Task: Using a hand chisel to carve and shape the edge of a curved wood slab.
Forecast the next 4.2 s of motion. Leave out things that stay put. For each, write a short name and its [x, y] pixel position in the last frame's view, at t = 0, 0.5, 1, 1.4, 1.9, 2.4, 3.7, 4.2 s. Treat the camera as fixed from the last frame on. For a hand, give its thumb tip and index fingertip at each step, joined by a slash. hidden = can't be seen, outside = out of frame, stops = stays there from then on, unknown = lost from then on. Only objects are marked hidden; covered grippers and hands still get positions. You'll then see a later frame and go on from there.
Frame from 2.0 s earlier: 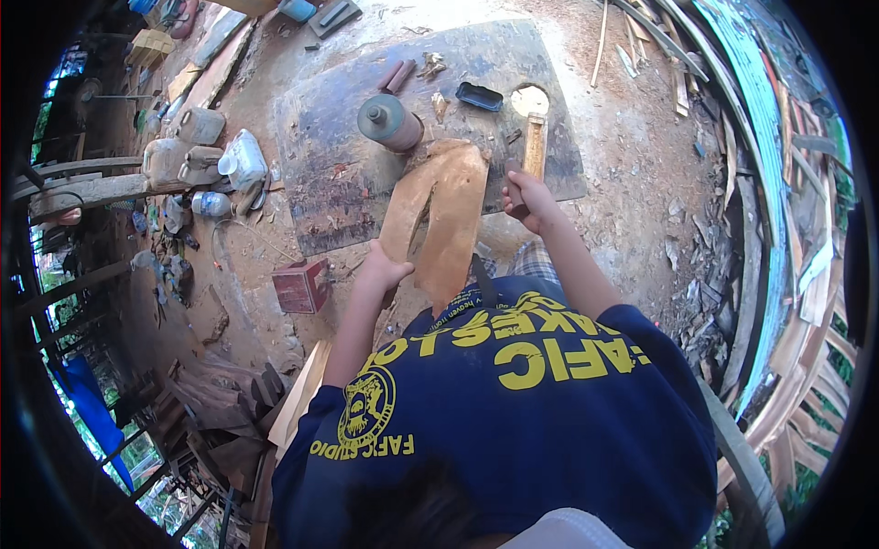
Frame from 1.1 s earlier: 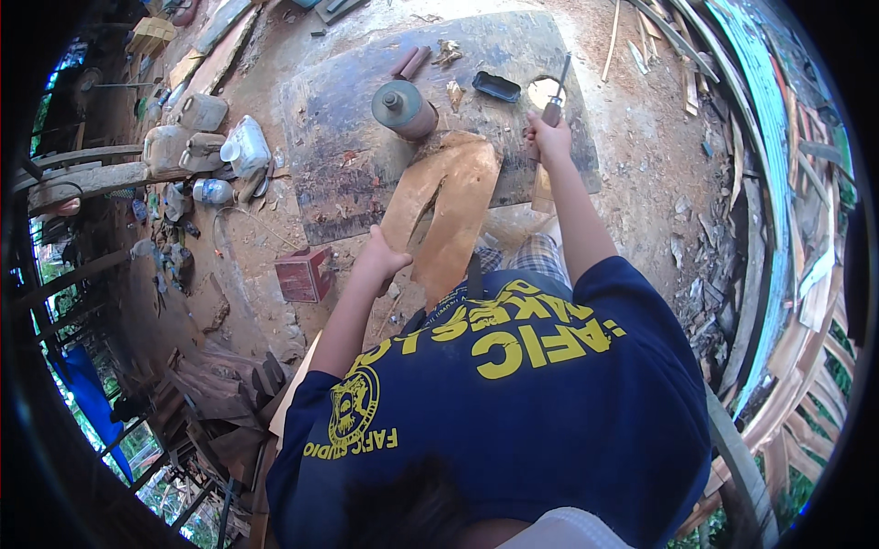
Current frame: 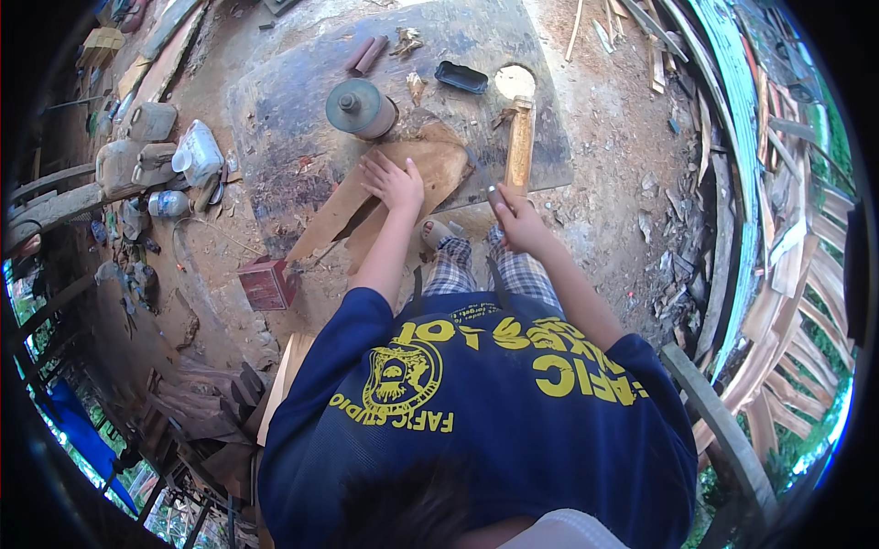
wooden-handled chisel: [493, 192] [497, 206] [489, 210] [469, 152] [492, 215] [483, 204] [484, 200] [478, 194]
right hand: [498, 208]/[499, 191] [504, 230]/[505, 209] [493, 227]/[493, 205] [478, 170]/[477, 156] [496, 236]/[497, 214] [486, 221]/[486, 201] [490, 213]/[488, 194] [482, 213]/[483, 193]

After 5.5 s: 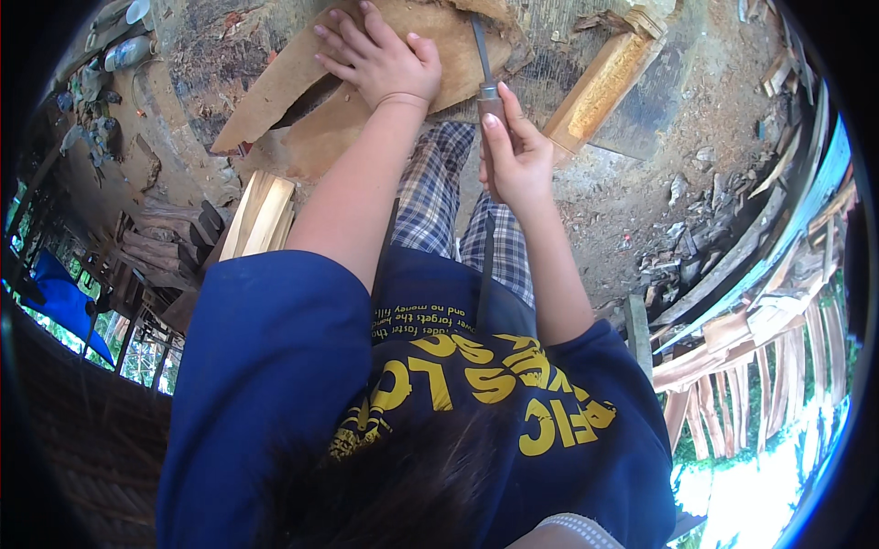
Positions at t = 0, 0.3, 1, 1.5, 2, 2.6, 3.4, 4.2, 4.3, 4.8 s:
wooden-handled chisel: [489, 92] outside [514, 97] [504, 89] [522, 100] [509, 65] [482, 98] [492, 95] [493, 114] [502, 124]
right hand: [483, 121]/[491, 93] [472, 30]/[490, 3] [510, 130]/[521, 97] [516, 117]/[503, 86] [520, 131]/[526, 91] [499, 95]/[511, 63] [472, 131]/[490, 100] [492, 128]/[501, 97] [490, 142]/[500, 110] [500, 155]/[507, 123]

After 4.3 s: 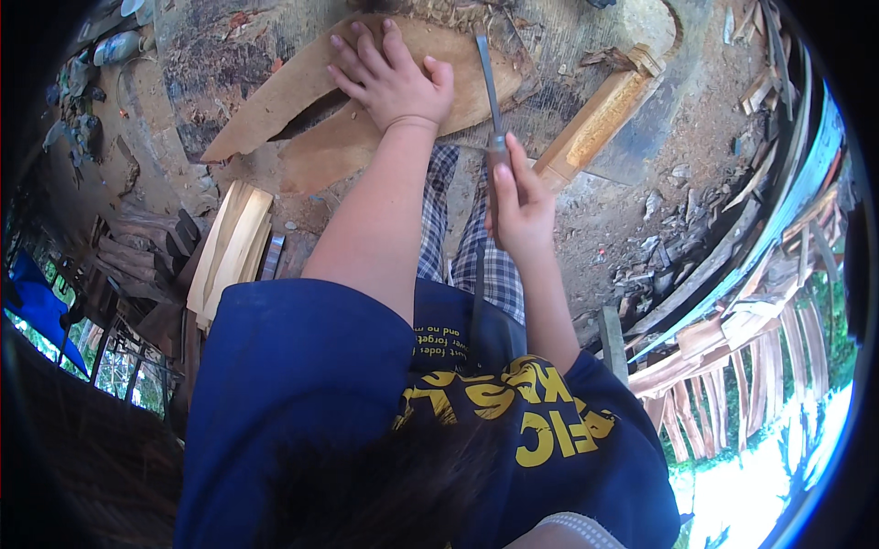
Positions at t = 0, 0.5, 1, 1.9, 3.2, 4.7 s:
wooden-handled chisel: [497, 141] [504, 151] [495, 137] [493, 89] [598, 68] [598, 68]
right hand: [495, 170]/[504, 138] [502, 182]/[508, 150] [494, 166]/[500, 135] [492, 125]/[502, 97] [467, 14]/[504, 12] [529, 59]/[531, 21]

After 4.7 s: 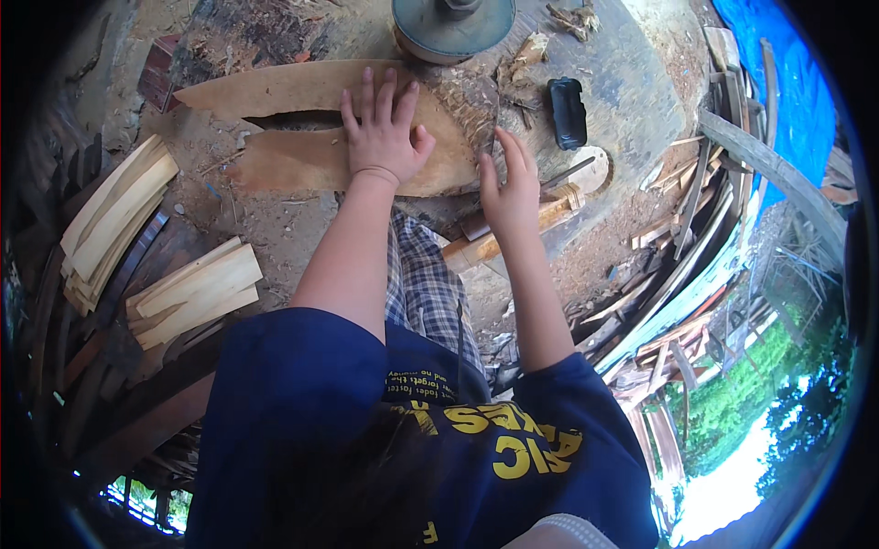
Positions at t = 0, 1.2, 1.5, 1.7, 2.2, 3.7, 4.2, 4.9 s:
curled reddish-brown sandpaper: hidden [493, 109] [476, 110] [472, 126] [482, 128] [632, 129] stops
right hand: [488, 165]/[505, 137] [486, 118]/[504, 101] [477, 123]/[484, 108] [472, 129]/[478, 118] [482, 122]/[487, 111] [505, 124]/[505, 130] [473, 192]/[533, 200] [483, 186]/[541, 190]

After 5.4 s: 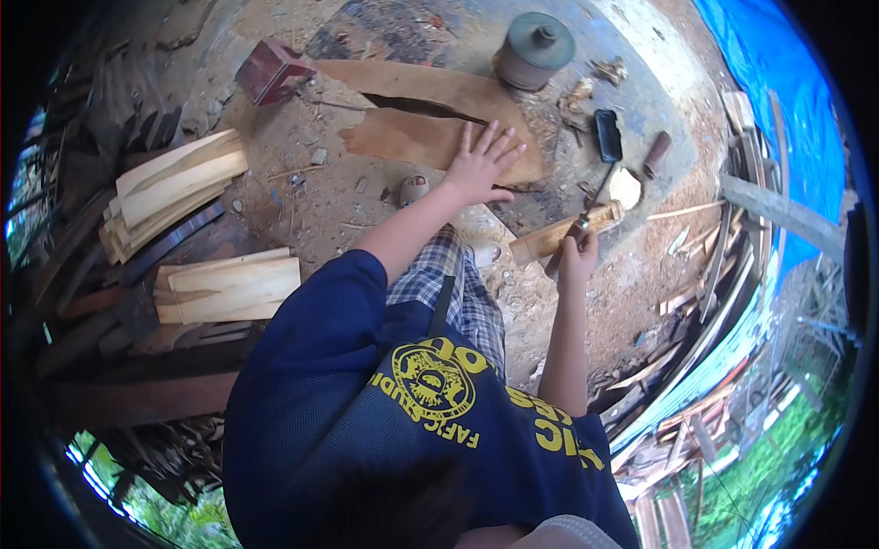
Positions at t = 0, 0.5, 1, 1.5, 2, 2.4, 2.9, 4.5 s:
wooden-handled chisel: [582, 224] [549, 233] [542, 223] [545, 234] [551, 208] [557, 205] [560, 197] [551, 184]
left hand: [511, 194]/[525, 147] [478, 175]/[502, 152] [507, 103]/[482, 67] [513, 109]/[497, 74] stops
right hand: [568, 240]/[577, 230] [536, 244]/[560, 224] [524, 244]/[531, 228] [526, 248]/[539, 238] [535, 233]/[551, 206] [548, 230]/[554, 203] [554, 225]/[557, 198] [539, 215]/[555, 179]

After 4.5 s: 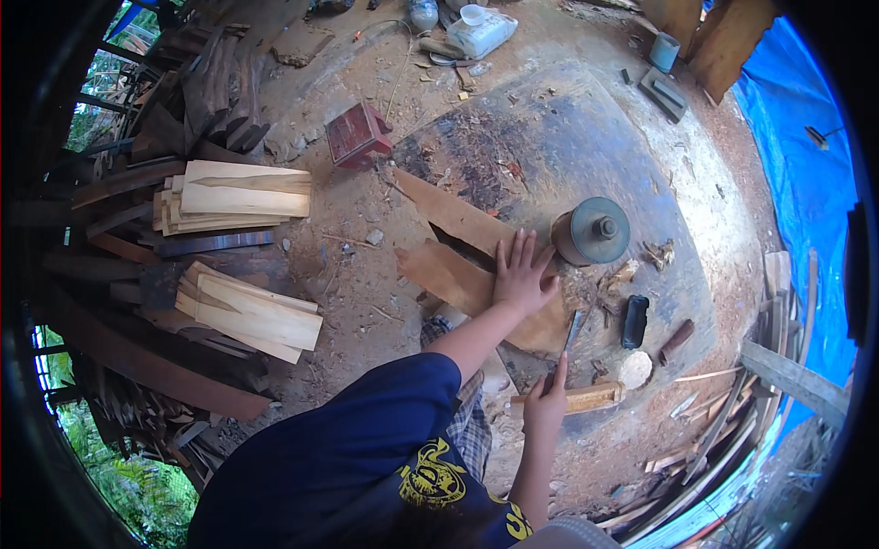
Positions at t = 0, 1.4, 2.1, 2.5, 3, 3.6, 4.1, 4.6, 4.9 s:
wooden-handled chisel: [563, 357] [560, 362] [542, 366] [546, 356] [546, 352] [542, 352] [544, 337] [553, 323] [546, 325]
right hand: [543, 381]/[569, 353] [550, 383]/[562, 358] [530, 386]/[541, 359] [535, 379]/[544, 352] [534, 378]/[544, 351] [531, 375]/[541, 350] [533, 366]/[545, 339] [543, 353]/[551, 327] [539, 354]/[545, 329]

